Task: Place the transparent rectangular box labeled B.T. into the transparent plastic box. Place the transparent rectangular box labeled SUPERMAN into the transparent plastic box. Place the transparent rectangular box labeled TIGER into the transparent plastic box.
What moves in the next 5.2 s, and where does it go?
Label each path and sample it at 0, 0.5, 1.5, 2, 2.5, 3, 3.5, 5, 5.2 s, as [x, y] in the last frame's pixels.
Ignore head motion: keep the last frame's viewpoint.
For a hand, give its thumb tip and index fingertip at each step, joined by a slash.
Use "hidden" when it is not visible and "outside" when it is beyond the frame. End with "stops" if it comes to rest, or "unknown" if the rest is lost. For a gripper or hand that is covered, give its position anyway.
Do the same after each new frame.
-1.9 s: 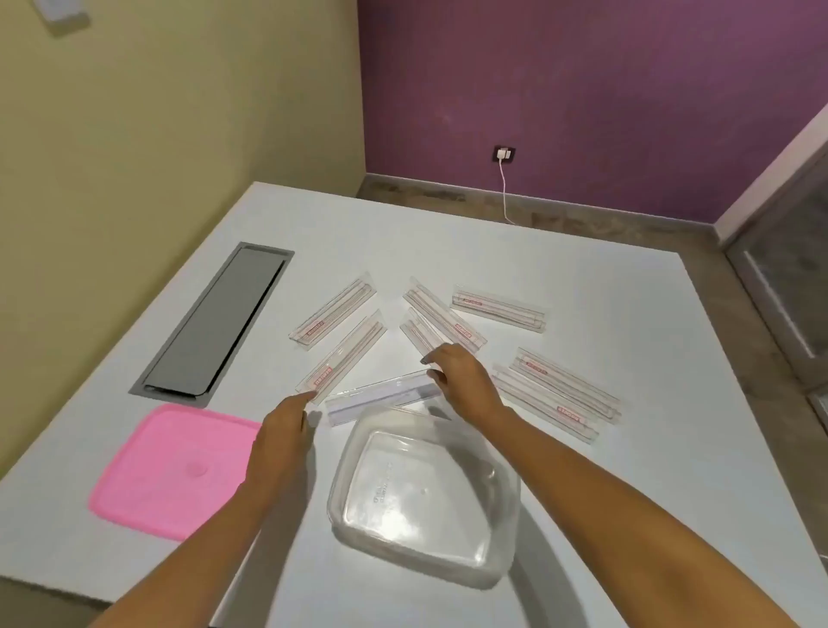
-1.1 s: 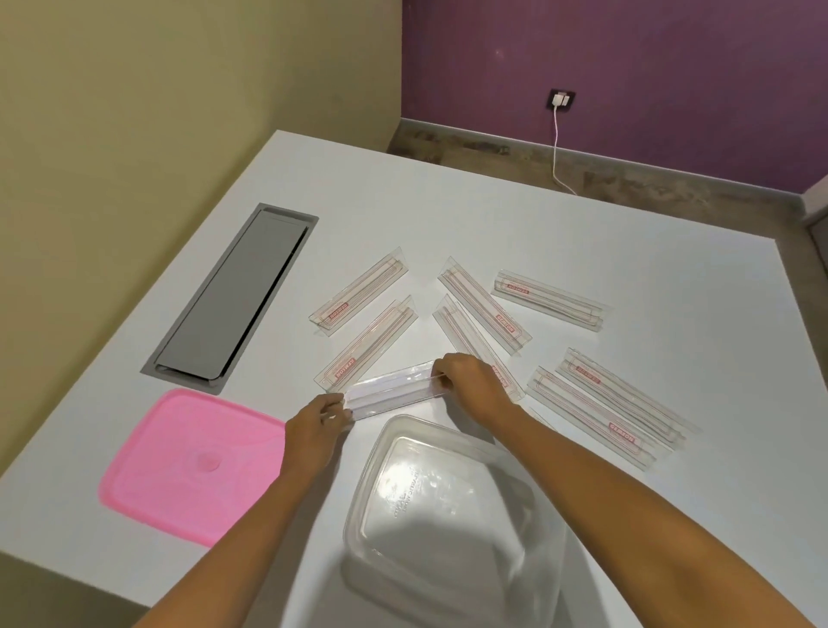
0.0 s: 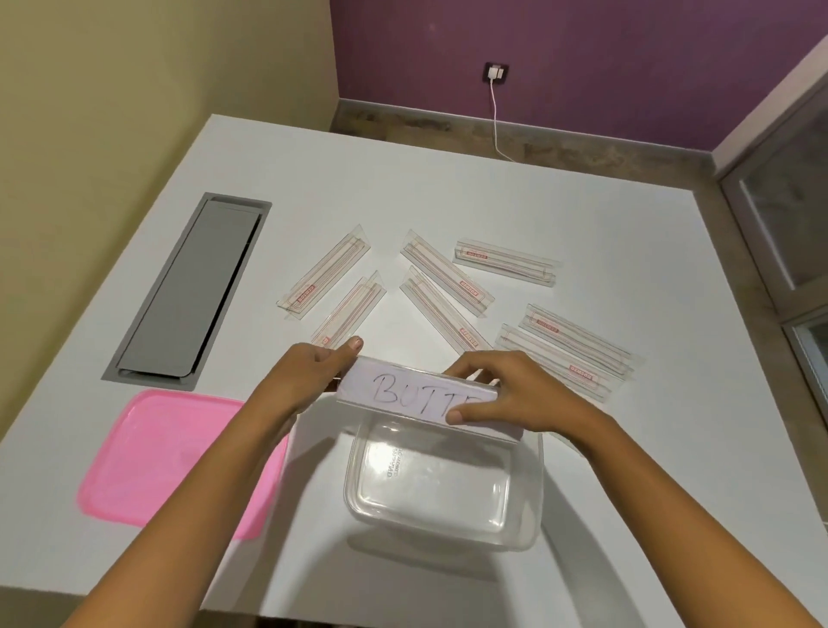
clear name holder labeled BUTTER: [424, 399] [421, 477] [411, 496] [422, 499] [422, 499] [422, 499] [422, 499] hidden hidden
clear name holder labeled SUPERMAN: [444, 315] [444, 315] [444, 315] [434, 310] [431, 313] [428, 360] [417, 469] [424, 502] [424, 502]
left hand: [360, 345]/[347, 396] [360, 444]/[359, 427] [342, 457]/[344, 434] [344, 458]/[350, 436] [342, 446]/[349, 436] [347, 372]/[327, 317] [373, 458]/[386, 439] [329, 377]/[329, 372] [311, 349]/[302, 335]
right hand: [450, 423]/[446, 388] [443, 502]/[442, 461] [428, 511]/[419, 474] [452, 316]/[461, 300] [468, 307]/[457, 308] [424, 329]/[421, 358] [441, 497]/[436, 425] [411, 343]/[399, 338] [382, 311]/[365, 298]

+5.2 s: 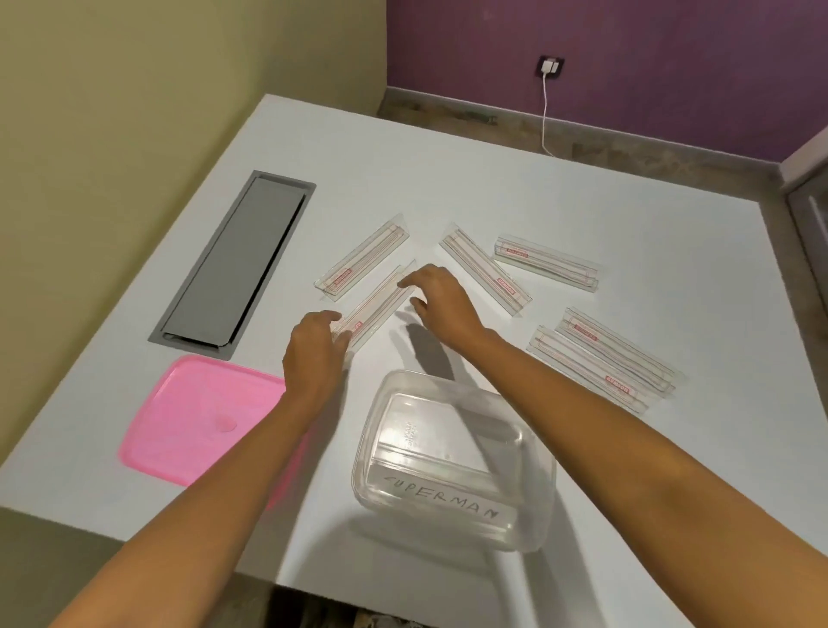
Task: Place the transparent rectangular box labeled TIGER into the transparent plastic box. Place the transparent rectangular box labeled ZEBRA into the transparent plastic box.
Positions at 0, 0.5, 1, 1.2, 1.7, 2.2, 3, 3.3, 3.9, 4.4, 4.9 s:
clear name holder labeled TIGER: [375, 309] [369, 314] [382, 295] [402, 306] [448, 461] [442, 496] stops
clear name holder labeled ZEBRA: [580, 423] [580, 423] [580, 423] [580, 423] [580, 423] [580, 423] [580, 423] [580, 423] [583, 415] [531, 433] [453, 461]
left hand: [345, 331]/[338, 316] [331, 323]/[342, 332] [327, 282]/[347, 299] [374, 297]/[379, 286] [410, 450]/[433, 411] [411, 474]/[435, 456] [443, 449]/[452, 431] [524, 404]/[527, 397] [532, 391]/[562, 363] [485, 408]/[518, 364] [407, 445]/[416, 424]
right hand: [417, 300]/[402, 285] [396, 289]/[390, 288] [426, 305]/[409, 259] [453, 331]/[448, 281] [484, 473]/[484, 417] [460, 511]/[461, 460] [520, 439]/[517, 425] [609, 435]/[612, 415] [650, 434]/[624, 412] [530, 458]/[539, 419] [469, 484]/[470, 437]

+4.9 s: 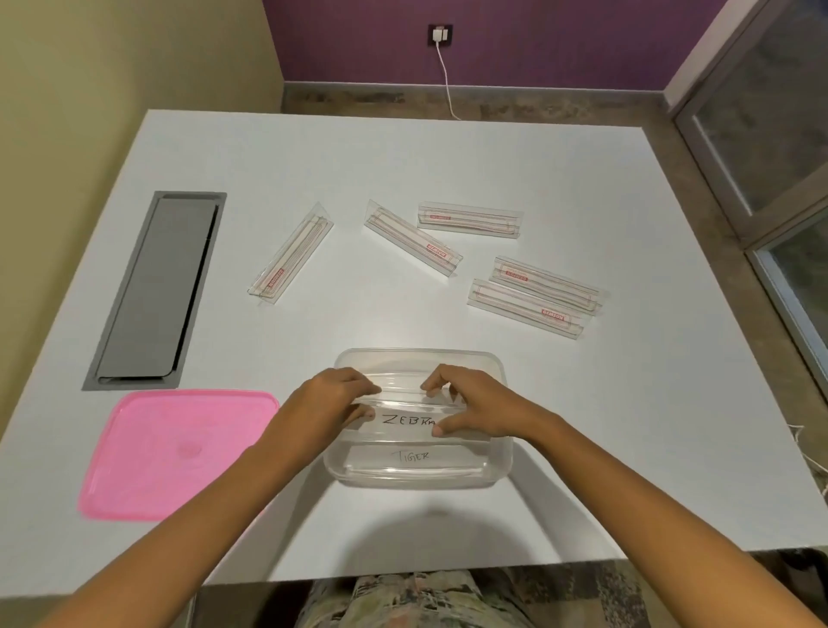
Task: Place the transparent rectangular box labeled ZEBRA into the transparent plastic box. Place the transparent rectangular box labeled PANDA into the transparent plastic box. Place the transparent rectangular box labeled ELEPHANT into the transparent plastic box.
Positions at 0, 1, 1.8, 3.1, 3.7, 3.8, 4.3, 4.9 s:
clear name holder labeled ZEBRA: [417, 418] [423, 452] [423, 452] [423, 452] hidden hidden hidden hidden
clear name holder labeled PANDA: [527, 308] [527, 308] [518, 305] [421, 404] [416, 445] [416, 448] [423, 449] [423, 449]
left hand: [369, 415]/[374, 394] [412, 401]/[411, 389] [448, 343]/[448, 343] [386, 403]/[387, 376] [379, 455]/[377, 431] [379, 457]/[377, 433] [407, 419]/[402, 402] [463, 349]/[464, 343]
right hand: [433, 433]/[427, 392] [486, 356]/[480, 346] [554, 332]/[546, 333] [442, 423]/[430, 384] [436, 456]/[422, 418] [436, 458]/[423, 419] [462, 390]/[454, 378] [562, 282]/[557, 270]

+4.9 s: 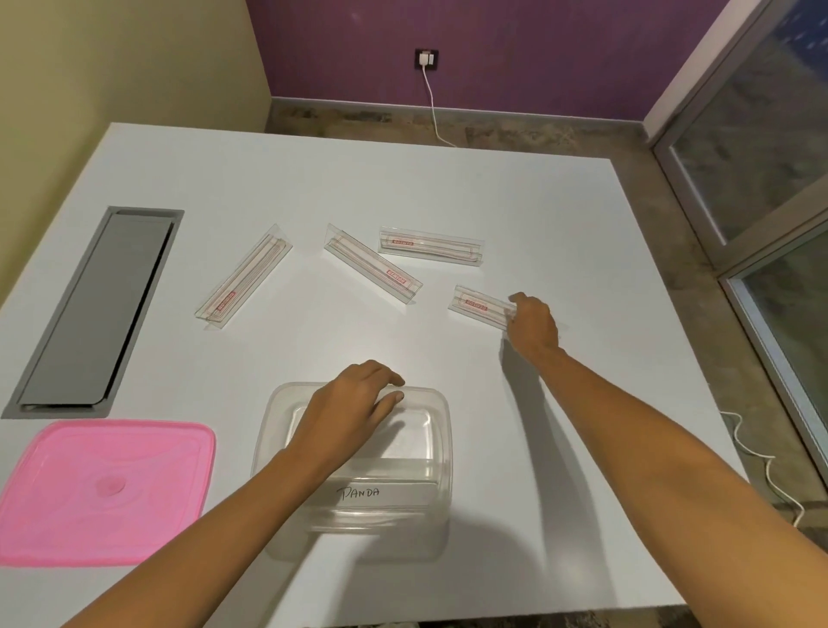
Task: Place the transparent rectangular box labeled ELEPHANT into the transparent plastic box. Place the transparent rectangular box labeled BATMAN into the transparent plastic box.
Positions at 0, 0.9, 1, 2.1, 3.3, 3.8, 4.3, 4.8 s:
clear name holder labeled ELEPHANT: [498, 313] [433, 383] [422, 386] [355, 439] [363, 438] stops
clear name holder labeled BATMAN: [373, 264] [373, 264] [373, 264] [373, 264] [366, 260] [369, 266] [368, 296] [360, 361]
left hand: [399, 388]/[403, 381] [375, 382]/[391, 309] [361, 389]/[379, 326] [311, 431]/[323, 421] [309, 319]/[311, 308] [312, 315]/[315, 301] [323, 340]/[324, 276] [317, 384]/[327, 329]
right hand: [518, 314]/[514, 302] [409, 339]/[411, 377] [388, 376]/[399, 388] [370, 441]/[359, 414] [397, 274]/[397, 257] [409, 273]/[398, 271] [377, 270]/[386, 297] [366, 358]/[382, 359]

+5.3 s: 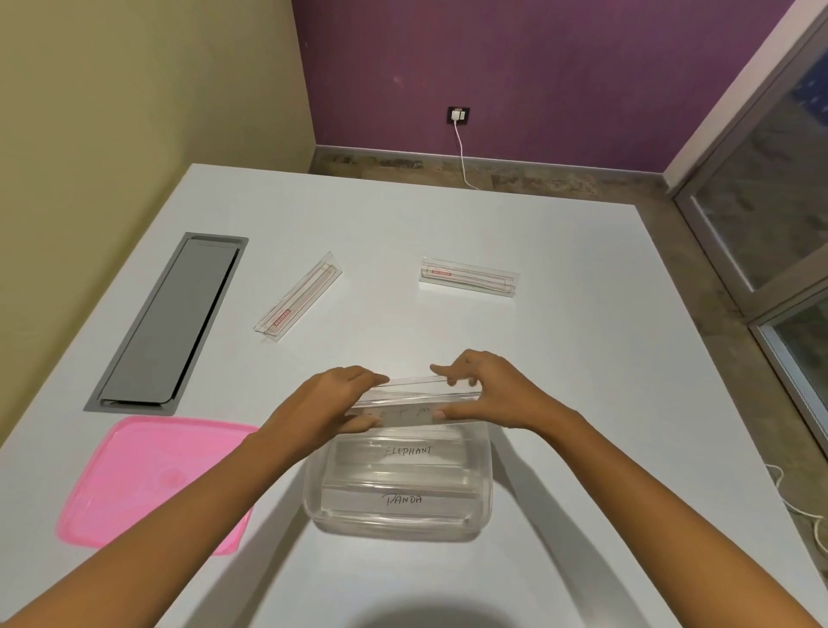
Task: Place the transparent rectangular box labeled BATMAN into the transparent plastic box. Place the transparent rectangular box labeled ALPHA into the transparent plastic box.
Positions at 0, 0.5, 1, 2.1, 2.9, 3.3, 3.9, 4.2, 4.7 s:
clear name holder labeled BATMAN: [410, 403] [396, 440] [398, 451] [401, 453] [401, 453] [401, 453] [401, 453] [401, 453] hidden
clear name holder labeled ALPHA: [468, 277] [468, 277] [468, 277] [468, 277] [457, 289] [443, 296] [426, 375] [413, 403] [404, 444]
left hand: [381, 418]/[385, 379] [366, 435]/[378, 407] [356, 444]/[374, 430] [371, 331]/[376, 335] [374, 326]/[379, 334] [375, 319]/[381, 289] [369, 366]/[388, 327] [372, 413]/[378, 367] [348, 454]/[368, 427]
right hand: [432, 414]/[430, 368] [417, 441]/[415, 409] [420, 449]/[415, 423] [460, 300]/[449, 291] [483, 296]/[477, 292] [447, 281]/[442, 293] [425, 396]/[417, 362] [422, 421]/[415, 385] [419, 457]/[408, 416]

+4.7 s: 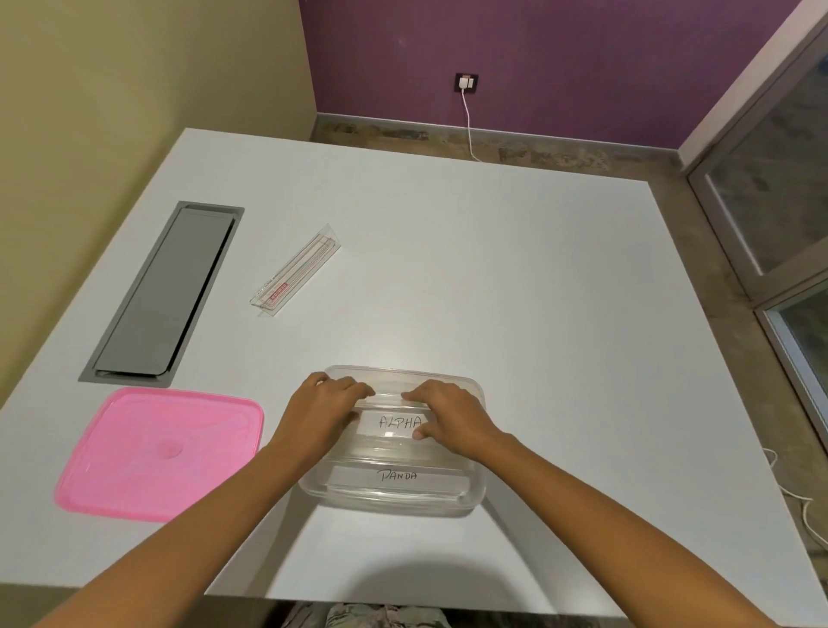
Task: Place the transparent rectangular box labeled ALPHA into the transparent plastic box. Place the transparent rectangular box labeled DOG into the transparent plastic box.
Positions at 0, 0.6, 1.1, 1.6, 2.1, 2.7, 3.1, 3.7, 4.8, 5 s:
clear name holder labeled DOG: [296, 271] [296, 271] [296, 271] [298, 268] [300, 282] [327, 310] [389, 361] [396, 403] [392, 428] [393, 427]
left hand: [343, 430]/[363, 403] [365, 413]/[371, 397] [297, 317]/[298, 315] [267, 290]/[261, 286] [240, 287]/[260, 292] [272, 287]/[283, 282] [338, 355]/[348, 326] [336, 402]/[361, 380] [330, 428]/[346, 413] [337, 424]/[352, 408]
right hand: [414, 434]/[405, 393] [412, 414]/[404, 394] [352, 311]/[338, 315] [320, 268]/[304, 254] [335, 277]/[302, 241] [358, 320]/[339, 281] [407, 376]/[400, 336] [427, 416]/[414, 383] [430, 429]/[408, 407] [427, 426]/[408, 404]

